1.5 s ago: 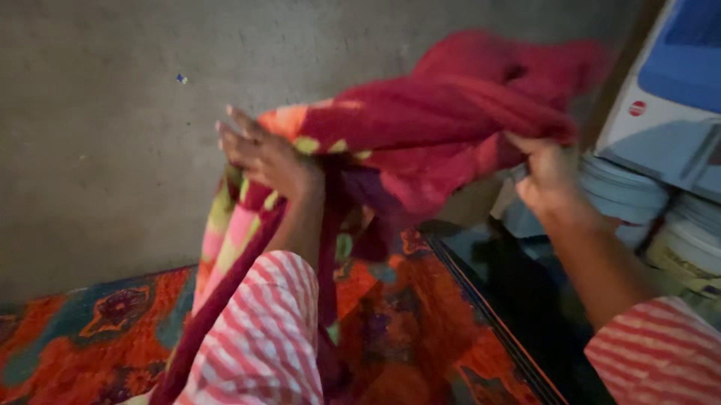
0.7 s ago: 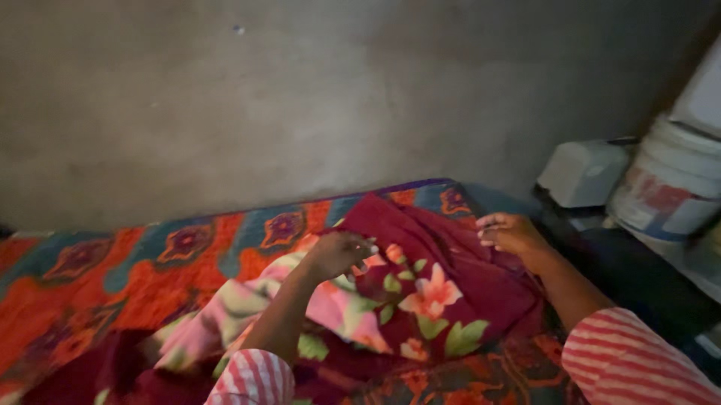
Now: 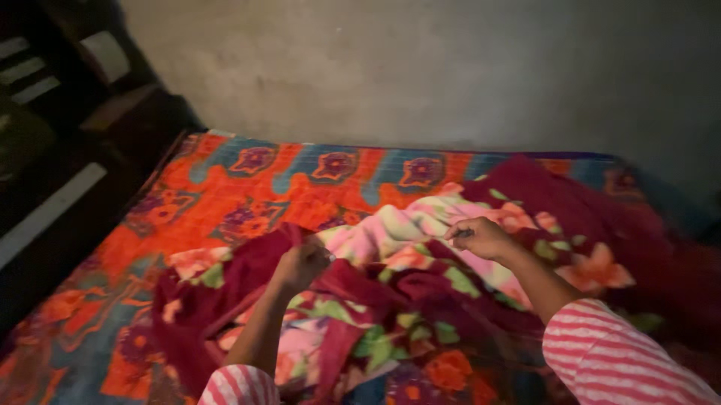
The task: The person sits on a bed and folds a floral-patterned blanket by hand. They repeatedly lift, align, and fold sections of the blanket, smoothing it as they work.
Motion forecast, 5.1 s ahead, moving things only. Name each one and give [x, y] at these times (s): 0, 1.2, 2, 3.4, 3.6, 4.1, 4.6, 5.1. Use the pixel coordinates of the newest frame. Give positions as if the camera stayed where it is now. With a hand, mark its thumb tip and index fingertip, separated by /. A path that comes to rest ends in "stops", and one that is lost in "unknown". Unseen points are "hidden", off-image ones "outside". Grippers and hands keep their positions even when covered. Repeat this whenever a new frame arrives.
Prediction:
maroon and pink floral blanket: [422, 270] [422, 270] [392, 266] [373, 266] [369, 254] [380, 254] [394, 226] [303, 133]
left hand: [329, 261]/[327, 260] [280, 301]/[273, 307] [245, 328]/[245, 330] [204, 276]/[200, 273] [206, 247]/[201, 239] [217, 242]/[225, 249] [253, 214]/[255, 213] [178, 69]/[173, 53]
right hand: [451, 243]/[447, 239] [338, 321]/[326, 320] [319, 317]/[318, 317] [286, 293]/[302, 287] [297, 270]/[313, 256] [309, 273]/[312, 253] [338, 192]/[336, 181] [306, 113]/[321, 99]

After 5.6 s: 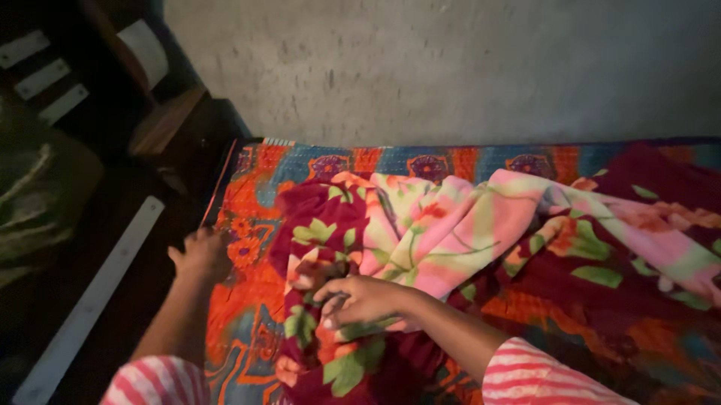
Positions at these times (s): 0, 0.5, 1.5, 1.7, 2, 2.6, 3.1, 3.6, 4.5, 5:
maroon and pink floral blanket: [484, 231] [484, 231] [519, 205] [514, 203] [532, 208] [667, 304] [631, 341] [508, 273] stops
left hand: [221, 263]/[228, 240] [338, 332]/[340, 305] [446, 261]/[446, 243] [440, 270]/[436, 254] [416, 266]/[413, 267] [441, 270]/[432, 257] [470, 365]/[469, 347] outside outside/[346, 364] outside/[354, 375]
right hand: [330, 325]/[319, 303] [436, 342]/[429, 332] [534, 244]/[533, 211] [538, 235]/[530, 228] [573, 249]/[567, 240] outside outside [588, 373]/[574, 355] [429, 382]/[415, 335] [436, 363]/[427, 335]

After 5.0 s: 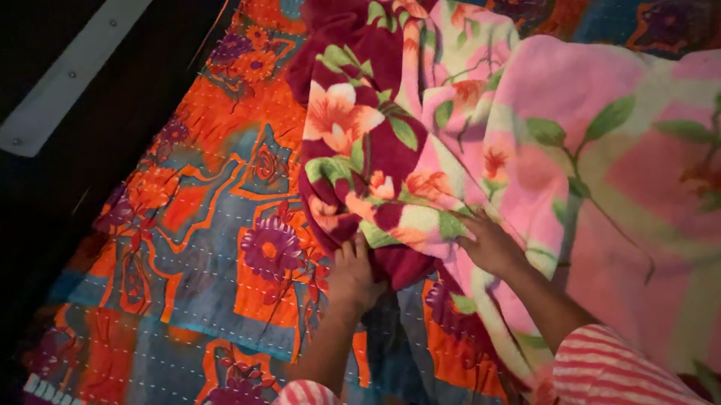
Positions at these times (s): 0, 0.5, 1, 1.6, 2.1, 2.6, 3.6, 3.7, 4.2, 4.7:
maroon and pink floral blanket: [552, 169] [553, 170] [531, 163] [528, 167] [520, 161] [475, 178] [527, 189] [510, 187] [503, 186] [511, 186]
left hand: [384, 285]/[359, 235] [281, 276]/[280, 259] [65, 190]/[47, 138] [317, 322]/[322, 296] [200, 286]/[196, 262] [124, 395]/[136, 363] [398, 348]/[399, 333] [441, 360]/[437, 340] outside/[497, 394] outside/[612, 393]
right hand: [456, 240]/[453, 210] [495, 237]/[496, 205] [492, 162]/[475, 130] [397, 317]/[391, 298] [398, 246]/[390, 236] [362, 285]/[364, 275] [556, 292]/[571, 278] [604, 318]/[617, 308] outside outside

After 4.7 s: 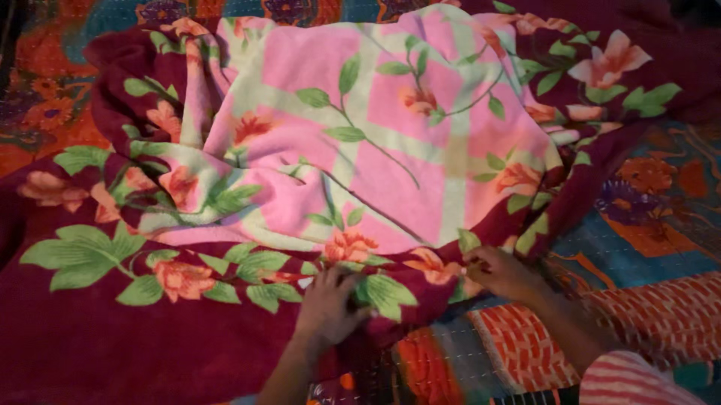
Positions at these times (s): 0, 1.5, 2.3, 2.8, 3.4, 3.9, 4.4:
maroon and pink floral blanket: [344, 169] [346, 143] [350, 138] [355, 137] [382, 122] [412, 109] [452, 102]
left hand: [371, 315]/[361, 273] [399, 240]/[397, 206] [249, 268]/[239, 271] [412, 266]/[422, 231] [422, 204]/[415, 179] [526, 196]/[507, 176] [588, 181]/[570, 178]
right hand: [467, 271]/[467, 263] [469, 265]/[476, 228] [476, 208]/[483, 185] [445, 261]/[445, 258] [563, 206]/[549, 203] [579, 180]/[564, 163] [622, 188]/[588, 147]

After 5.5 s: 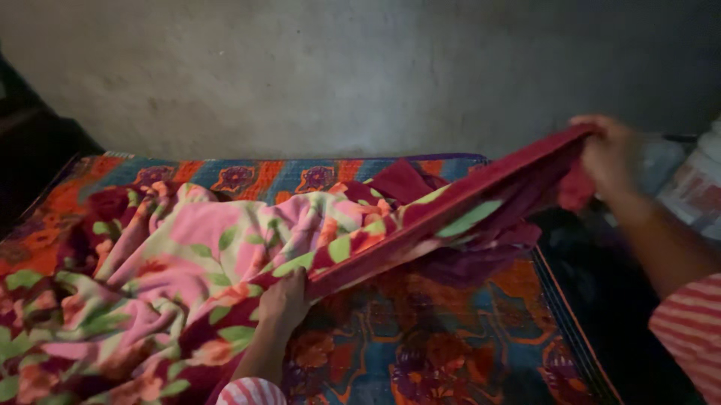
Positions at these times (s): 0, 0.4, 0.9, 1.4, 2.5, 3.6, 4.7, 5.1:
maroon and pink floral blanket: [248, 253] [265, 244] [252, 250] [233, 260] [224, 257] [246, 244] [256, 283] [260, 277]
left hand: [308, 289]/[301, 275] [253, 208]/[247, 200] [233, 172]/[252, 163] [276, 204]/[277, 191] [226, 268]/[226, 270] [212, 239]/[209, 227] [187, 374]/[200, 356] [235, 358]/[243, 340]
right hand: [589, 135]/[575, 124] [628, 182]/[615, 171] [372, 227]/[363, 216] [298, 218]/[283, 189] [321, 121]/[317, 107] [444, 140]/[460, 135] [540, 307]/[533, 309] [529, 331]/[519, 334]

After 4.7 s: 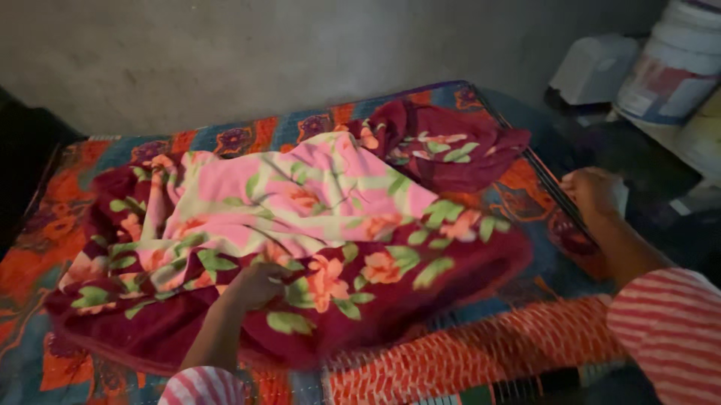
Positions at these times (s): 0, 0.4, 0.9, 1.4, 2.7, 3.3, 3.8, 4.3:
maroon and pink floral blanket: [293, 231] [296, 225] [296, 225] [333, 189] [314, 175] [317, 171] [333, 189] [333, 215]
left hand: [285, 287]/[289, 274] [323, 268]/[323, 255] [382, 216]/[379, 216] [392, 177]/[385, 173] [357, 176]/[355, 177] [379, 153]/[376, 171] [406, 187]/[406, 191] [406, 199]/[401, 206]
right hand: [571, 177]/[563, 182] [569, 191]/[559, 198] [545, 169]/[541, 173] [483, 139]/[482, 144] [388, 156]/[383, 156] [409, 157]/[404, 156] [437, 196]/[442, 202] [470, 196]/[467, 203]

